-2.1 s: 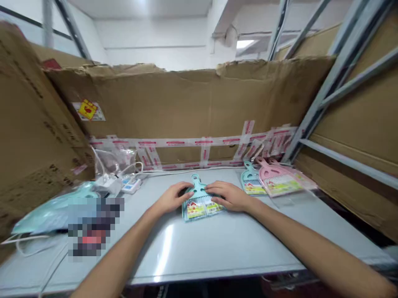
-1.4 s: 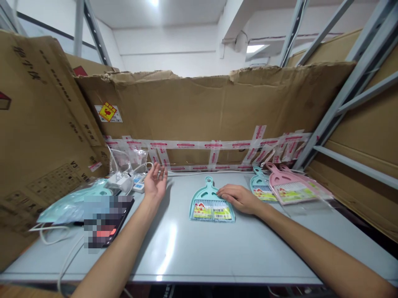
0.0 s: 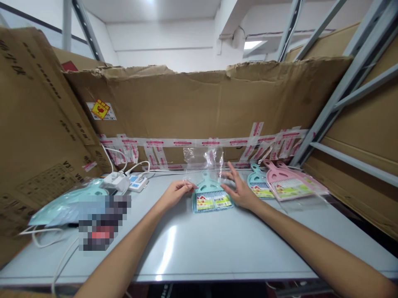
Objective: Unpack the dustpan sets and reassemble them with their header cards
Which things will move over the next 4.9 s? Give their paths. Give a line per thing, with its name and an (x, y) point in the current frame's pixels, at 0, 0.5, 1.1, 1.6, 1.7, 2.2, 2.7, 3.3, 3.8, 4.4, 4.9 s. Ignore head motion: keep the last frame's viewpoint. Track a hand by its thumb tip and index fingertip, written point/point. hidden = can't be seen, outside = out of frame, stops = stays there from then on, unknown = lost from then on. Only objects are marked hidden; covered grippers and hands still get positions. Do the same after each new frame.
teal dustpan and brush set with header card: (211, 196) (211, 196) (211, 196) (211, 196) (211, 196) (213, 196) (224, 198) (224, 203) (223, 204) (217, 202) (214, 197)
clear plastic bag: (203, 164) (203, 164) (202, 166) (199, 169) (197, 169) (192, 175) (185, 185) (193, 188) (201, 189) (194, 197) (191, 198)
left hand: (194, 186)/(197, 190) (192, 184)/(193, 186) (186, 175)/(182, 169) (187, 176)/(186, 174) (186, 175)/(184, 173) (180, 171)/(178, 169) (171, 175)/(166, 166) (186, 181)/(182, 172) (191, 182)/(191, 174) (181, 177)/(175, 170) (182, 175)/(179, 173)
right hand: (222, 185)/(228, 162) (224, 184)/(217, 173) (224, 187)/(214, 180) (225, 183)/(218, 179) (225, 182)/(217, 178) (224, 188)/(219, 179) (231, 180)/(226, 177) (227, 181)/(225, 179) stops

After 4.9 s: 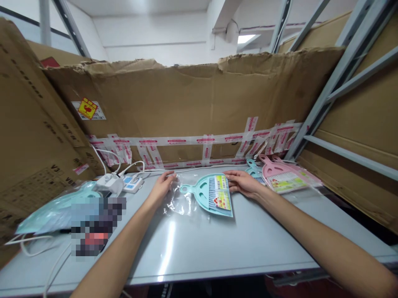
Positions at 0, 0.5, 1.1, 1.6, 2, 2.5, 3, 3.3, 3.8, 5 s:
teal dustpan and brush set with header card: (211, 195) (209, 194) (209, 190) (208, 182) (207, 187) (207, 192) (206, 187) (209, 187) (207, 183) (214, 224)
clear plastic bag: (188, 197) (193, 198) (196, 195) (196, 189) (198, 192) (200, 195) (203, 191) (207, 190) (210, 183) (221, 226)
left hand: (178, 174)/(175, 172) (186, 177)/(180, 168) (191, 185)/(192, 182) (189, 181)/(191, 176) (183, 174)/(190, 177) (191, 184)/(197, 177) (190, 182)/(195, 175) (192, 185)/(195, 179) (193, 186)/(195, 176) (197, 212)/(208, 195)
right hand: (222, 177)/(222, 175) (222, 176)/(221, 174) (224, 170)/(221, 165) (218, 190)/(213, 168) (217, 196)/(209, 171) (218, 192)/(210, 170) (220, 177)/(219, 184) (222, 175)/(222, 181) (226, 168)/(226, 174) (220, 187)/(213, 192)

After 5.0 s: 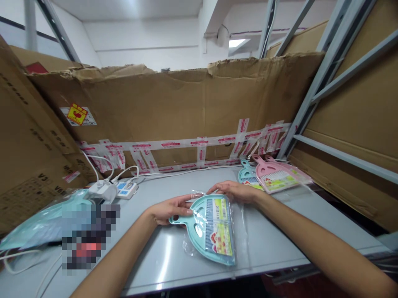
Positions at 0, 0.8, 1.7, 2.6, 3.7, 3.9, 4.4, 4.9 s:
teal dustpan and brush set with header card: (210, 228) (214, 186) (214, 185) (209, 188) (213, 184) stops
clear plastic bag: (216, 229) (219, 190) (218, 190) (213, 193) (221, 193) stops
left hand: (192, 216)/(203, 197) (176, 180)/(179, 178) (173, 202)/(178, 206) (189, 202)/(198, 203) (226, 241)/(237, 229) (226, 240)/(237, 229) (226, 238)/(239, 227) (213, 212)/(226, 201)
right hand: (215, 190)/(208, 195) (223, 180)/(225, 181) (222, 190)/(223, 197) (215, 197)/(212, 204) (216, 238)/(207, 239) unknown

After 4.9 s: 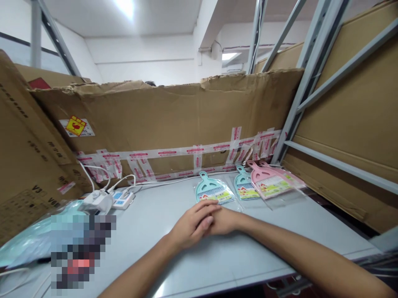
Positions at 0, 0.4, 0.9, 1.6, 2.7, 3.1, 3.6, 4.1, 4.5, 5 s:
pink dustpan: (268, 180) (268, 180) (259, 184) (218, 186) (202, 183) (196, 182) (188, 195) (201, 197) (194, 190) (198, 191)
pink hand brush with white bristles: (269, 180) (264, 182) (260, 184) (218, 185) (202, 181) (198, 180) (189, 192) (201, 195) (196, 189) (198, 189)
green and yellow header card: (274, 188) (274, 188) (256, 187) (226, 186) (213, 181) (208, 181) (193, 201) (200, 208) (187, 196) (189, 198)
clear plastic bag: (277, 191) (277, 191) (264, 191) (225, 186) (209, 182) (204, 182) (194, 202) (200, 205) (191, 194) (194, 195)
left hand: (210, 221)/(222, 209) (199, 206)/(204, 194) (198, 209)/(208, 201) (201, 206)/(204, 195) (183, 188)/(182, 188) (174, 184)/(178, 182) (181, 190)/(172, 178) (175, 185)/(182, 181) (190, 193)/(189, 189) (190, 205)/(189, 201)
right hand: (200, 227)/(196, 225) (242, 163)/(244, 166) (248, 169)/(251, 166) (201, 209)/(192, 206) (218, 176)/(221, 166) (214, 181)/(218, 166) (221, 170)/(212, 175) (209, 187)/(208, 180) (208, 185)/(208, 184) (215, 180)/(215, 179)

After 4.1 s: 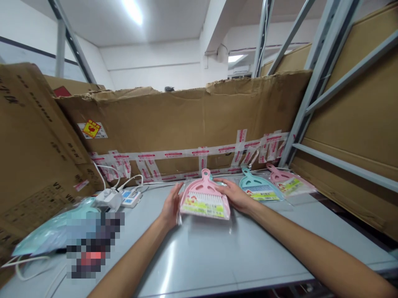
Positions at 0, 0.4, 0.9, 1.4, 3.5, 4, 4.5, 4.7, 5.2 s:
pink dustpan: (205, 197) (199, 190) (203, 191) (203, 195) hidden (206, 197) (190, 196) (187, 189) (196, 194)
pink hand brush with white bristles: (205, 195) (200, 189) (203, 189) (204, 193) hidden (203, 196) (187, 197) (186, 189) (195, 194)
green and yellow header card: (205, 208) (192, 196) (194, 198) (196, 200) hidden (189, 192) (178, 197) (179, 196) (203, 243)
clear plastic bag: (205, 205) (195, 194) (199, 195) (201, 198) (125, 156) (118, 171) (112, 173) stops
left hand: (181, 185)/(187, 182) (195, 194)/(194, 189) (195, 205)/(194, 201) (196, 203)/(195, 201) unknown
right hand: (214, 188)/(213, 181) (212, 186)/(213, 185) (219, 181)/(220, 180) (223, 184)/(223, 185) (119, 185)/(121, 187) (129, 193)/(131, 195) (168, 174)/(163, 173) (198, 166)/(202, 156) (196, 167)/(196, 166)

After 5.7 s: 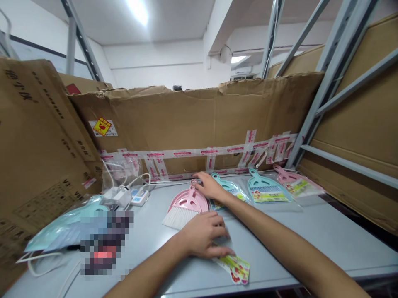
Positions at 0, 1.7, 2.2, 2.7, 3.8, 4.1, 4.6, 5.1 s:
teal dustpan and brush set with header card: (229, 190) (248, 184) (225, 179) (204, 174) (199, 181) (201, 186) (187, 186) (188, 185)
clear plastic bag: (234, 195) (238, 193) (211, 188) (197, 180) (207, 159) (218, 136) (105, 157) (106, 180)
pink dustpan: (187, 207) (212, 206) (212, 206) (212, 206) (212, 206) (212, 206) hidden hidden
pink hand brush with white bristles: (186, 209) hidden (236, 196) stops
green and yellow header card: (233, 266) (223, 258) stops
left hand: (234, 257)/(231, 242) (230, 209)/(225, 193) (218, 215)/(216, 192) (192, 190)/(191, 187) (185, 185)/(190, 181) (191, 187)/(193, 185) (187, 184)/(197, 184) (189, 185)/(193, 183)
right hand: (193, 183)/(191, 178) (214, 165)/(219, 168) (210, 154)/(214, 158) (212, 158)/(205, 159) (217, 139)/(216, 143) (227, 133)/(224, 124) (114, 180)/(113, 181) (149, 184)/(141, 184)

